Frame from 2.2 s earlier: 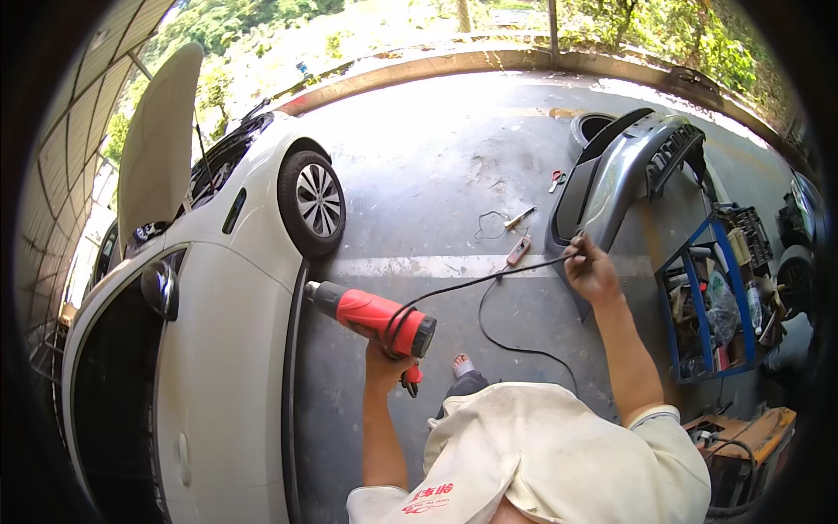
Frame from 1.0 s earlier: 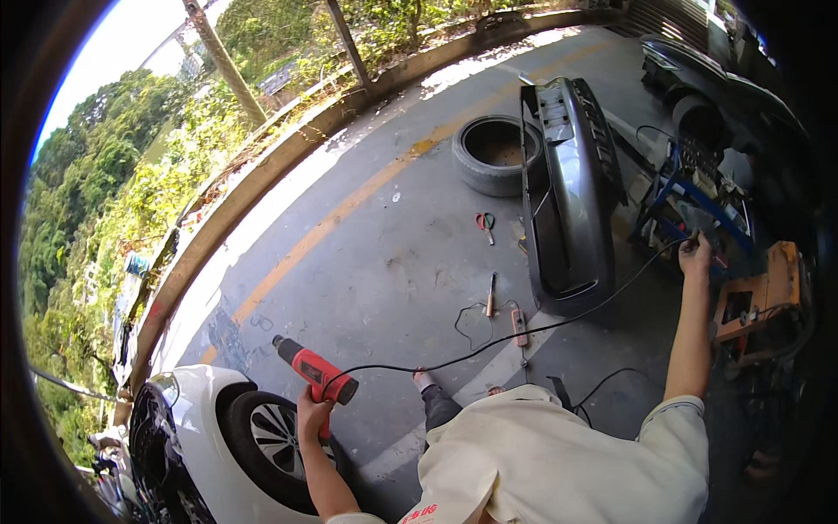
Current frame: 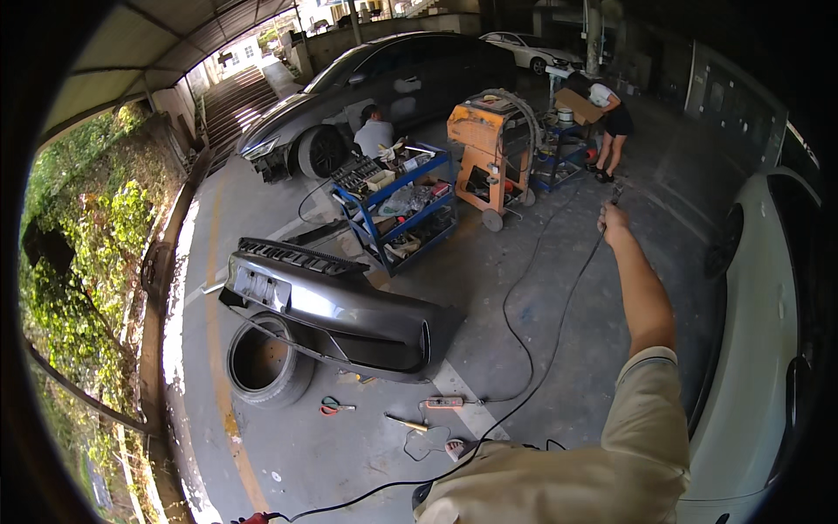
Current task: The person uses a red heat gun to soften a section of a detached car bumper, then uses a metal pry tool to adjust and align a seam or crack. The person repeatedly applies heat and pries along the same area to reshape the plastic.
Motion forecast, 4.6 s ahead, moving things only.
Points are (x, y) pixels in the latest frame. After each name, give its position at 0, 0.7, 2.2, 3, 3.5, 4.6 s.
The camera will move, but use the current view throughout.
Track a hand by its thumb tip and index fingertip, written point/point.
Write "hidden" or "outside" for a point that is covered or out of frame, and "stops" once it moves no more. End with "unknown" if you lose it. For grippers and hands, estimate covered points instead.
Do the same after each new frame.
red heat gun: (257, 519) (235, 422) (354, 475) (340, 411) (363, 456) (287, 475)
left hand: (238, 523)/(239, 515) (257, 418)/(248, 415) (374, 475)/(369, 473) (340, 435)/(346, 426) (366, 486)/(372, 473) (191, 464)/(203, 464)
right hand: (607, 199)/(603, 206) (557, 330)/(560, 338) (455, 407)/(458, 407) (339, 448)/(349, 434) (357, 487)/(368, 469) (293, 497)/(312, 493)

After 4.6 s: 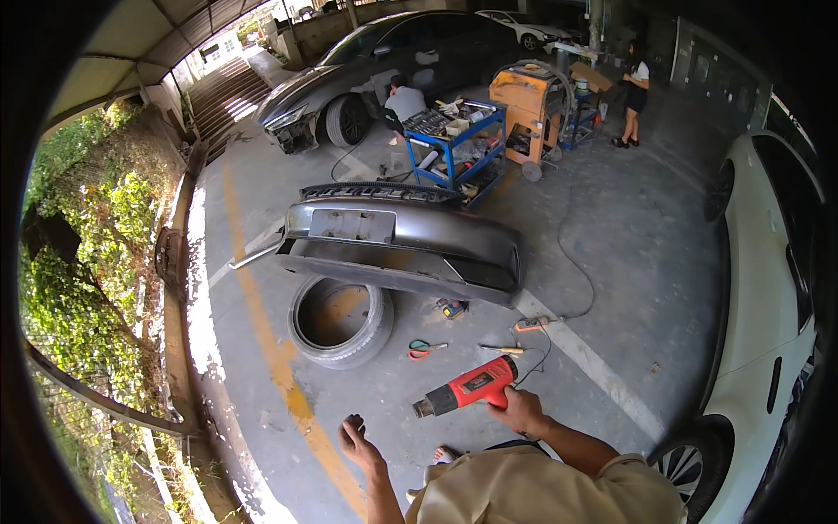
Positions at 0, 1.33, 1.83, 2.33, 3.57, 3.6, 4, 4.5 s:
red heat gun: (474, 386) (495, 319) (474, 329) (448, 337) stops
left hand: (343, 423)/(356, 419) (347, 409)/(348, 416) (354, 303)/(354, 308) (344, 343)/(342, 344) (407, 304)/(408, 301) (406, 308)/(408, 305) (384, 328)/(390, 321) (383, 332)/(387, 324)
right hand: (488, 408)/(504, 396) (485, 340)/(496, 339) (456, 344)/(471, 345) (429, 347)/(437, 351) (431, 340)/(435, 334) stops

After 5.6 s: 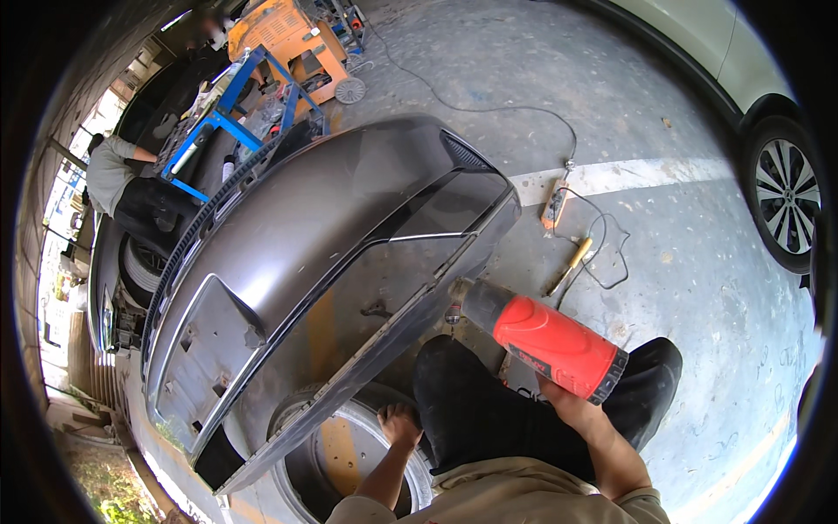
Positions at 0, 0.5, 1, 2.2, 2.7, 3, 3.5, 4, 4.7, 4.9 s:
red heat gun: (547, 342) (555, 321) (554, 321) (538, 346) (550, 340) (546, 345) (544, 340) (549, 321) (542, 316) (543, 328)
right hand: (539, 372)/(539, 356) (544, 357)/(548, 337) (545, 358)/(548, 337) (532, 378)/(530, 361) (550, 369)/(547, 358) (546, 373)/(543, 359) (546, 367)/(544, 352) (551, 358)/(549, 340) (550, 352)/(549, 339) (547, 359)/(545, 343)

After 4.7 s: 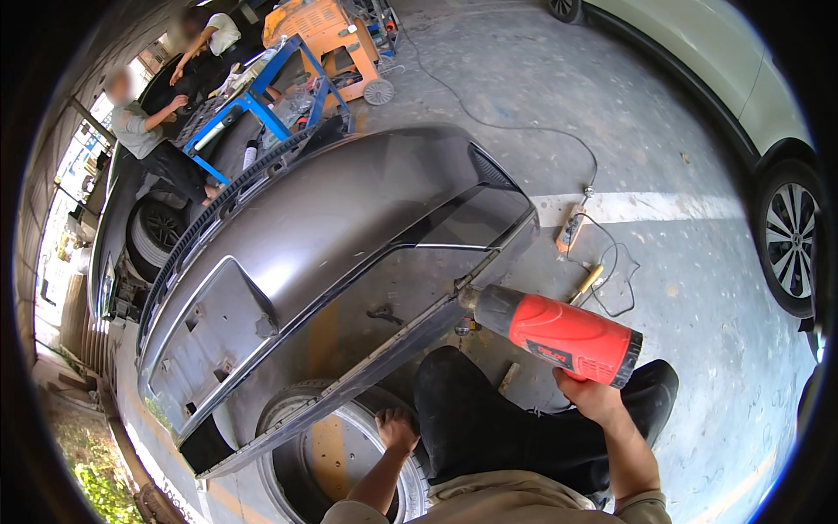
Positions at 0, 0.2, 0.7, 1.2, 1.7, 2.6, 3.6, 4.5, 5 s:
red heat gun: (558, 335) (557, 347) (556, 344) (557, 341) (566, 334) (677, 405) stops
left hand: (414, 423)/(408, 417) (416, 424)/(409, 417) (416, 426)/(408, 415) (416, 425)/(409, 415) (413, 424)/(408, 415) (395, 446)/(376, 424) (407, 453)/(387, 430) (397, 458)/(383, 440) (409, 447)/(402, 431)
right hand: (558, 371)/(559, 358) (555, 378)/(555, 362) (553, 380)/(554, 359) (557, 376)/(557, 358) (558, 375)/(560, 361) (663, 402)/(653, 410) (699, 349)/(698, 355) (577, 285)/(586, 289) (512, 356)/(520, 361)

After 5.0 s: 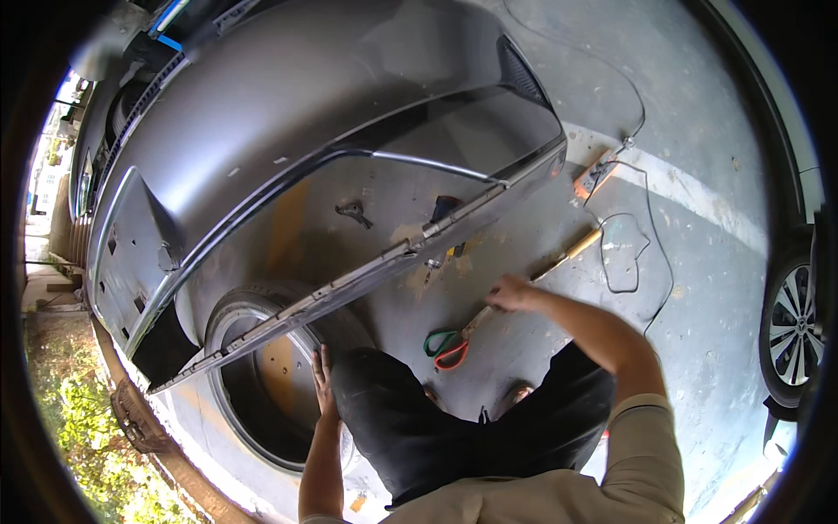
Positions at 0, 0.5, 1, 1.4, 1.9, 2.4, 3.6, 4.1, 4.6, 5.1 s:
left hand: (352, 377)/(348, 357) (347, 377)/(342, 361) (396, 268)/(378, 241) (389, 260)/(383, 232) (391, 258)/(387, 233) (395, 260)/(389, 229) (403, 252)/(391, 243) (400, 255)/(393, 247) (402, 257)/(393, 255) (404, 247)/(389, 243)
right hand: (485, 299)/(493, 306) (441, 316)/(449, 312) (468, 260)/(473, 251) (421, 244)/(415, 232) (412, 243)/(418, 232) (420, 250)/(407, 225) (421, 247)/(428, 240) stops

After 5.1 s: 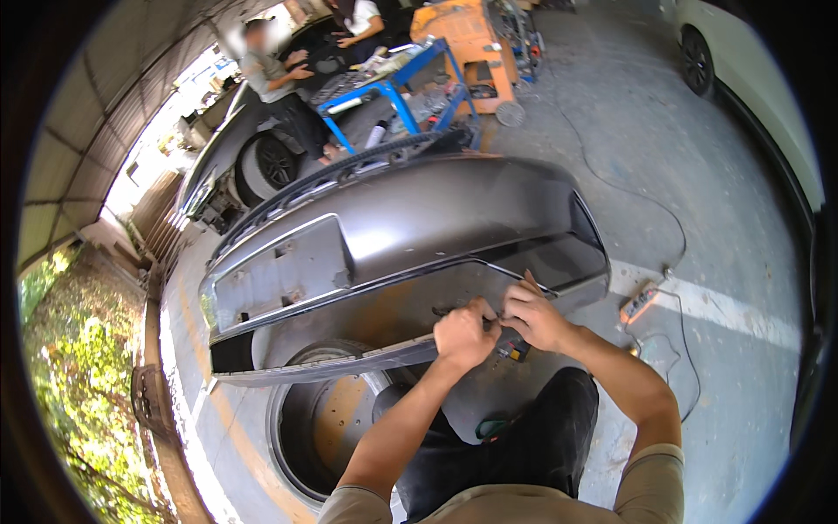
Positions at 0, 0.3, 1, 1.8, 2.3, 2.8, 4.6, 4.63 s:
left hand: (495, 323)/(486, 319) (499, 322)/(491, 311) (487, 326)/(493, 307) (506, 316)/(505, 309) (509, 314)/(502, 312) (507, 320)/(501, 309) (500, 326)/(492, 312) (499, 325)/(494, 312)

